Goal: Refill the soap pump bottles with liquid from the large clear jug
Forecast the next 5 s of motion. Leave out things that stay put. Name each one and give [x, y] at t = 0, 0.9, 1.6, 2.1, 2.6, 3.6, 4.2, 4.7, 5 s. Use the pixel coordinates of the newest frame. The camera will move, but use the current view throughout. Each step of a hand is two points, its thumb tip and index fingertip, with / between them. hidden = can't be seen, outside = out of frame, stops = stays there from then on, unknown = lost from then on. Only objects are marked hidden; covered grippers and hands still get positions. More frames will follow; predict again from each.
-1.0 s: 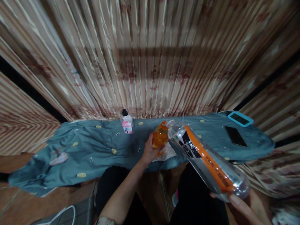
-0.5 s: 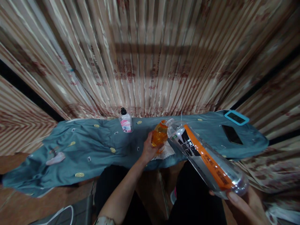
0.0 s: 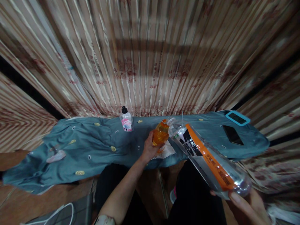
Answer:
right hand: [225, 185]/[220, 169] [226, 184]/[220, 166] [226, 181]/[222, 163] [225, 182]/[220, 165] [226, 182]/[221, 164] [227, 183]/[221, 166] [227, 183]/[222, 166] [228, 182]/[223, 164] [228, 183]/[223, 164]

